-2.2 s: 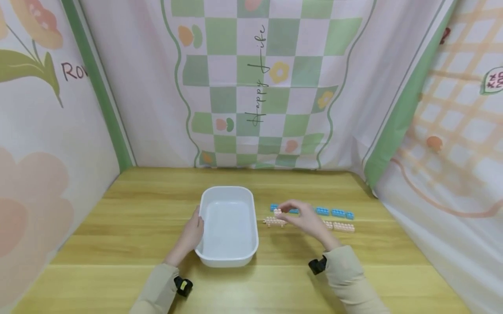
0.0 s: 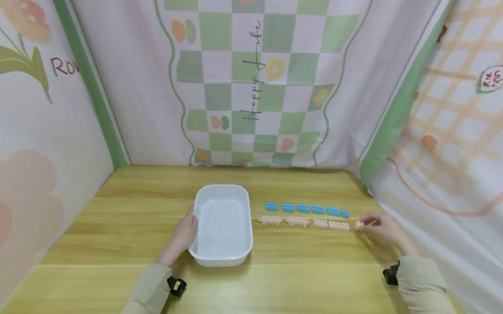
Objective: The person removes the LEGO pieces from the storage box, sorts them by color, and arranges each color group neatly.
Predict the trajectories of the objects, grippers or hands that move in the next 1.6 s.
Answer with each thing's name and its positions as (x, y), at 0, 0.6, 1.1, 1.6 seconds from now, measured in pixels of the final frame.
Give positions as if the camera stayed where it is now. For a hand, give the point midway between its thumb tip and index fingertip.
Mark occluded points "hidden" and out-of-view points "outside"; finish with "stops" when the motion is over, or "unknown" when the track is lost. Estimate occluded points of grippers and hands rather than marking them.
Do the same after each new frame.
right hand: (370, 226) (365, 228) (362, 227) (360, 228)

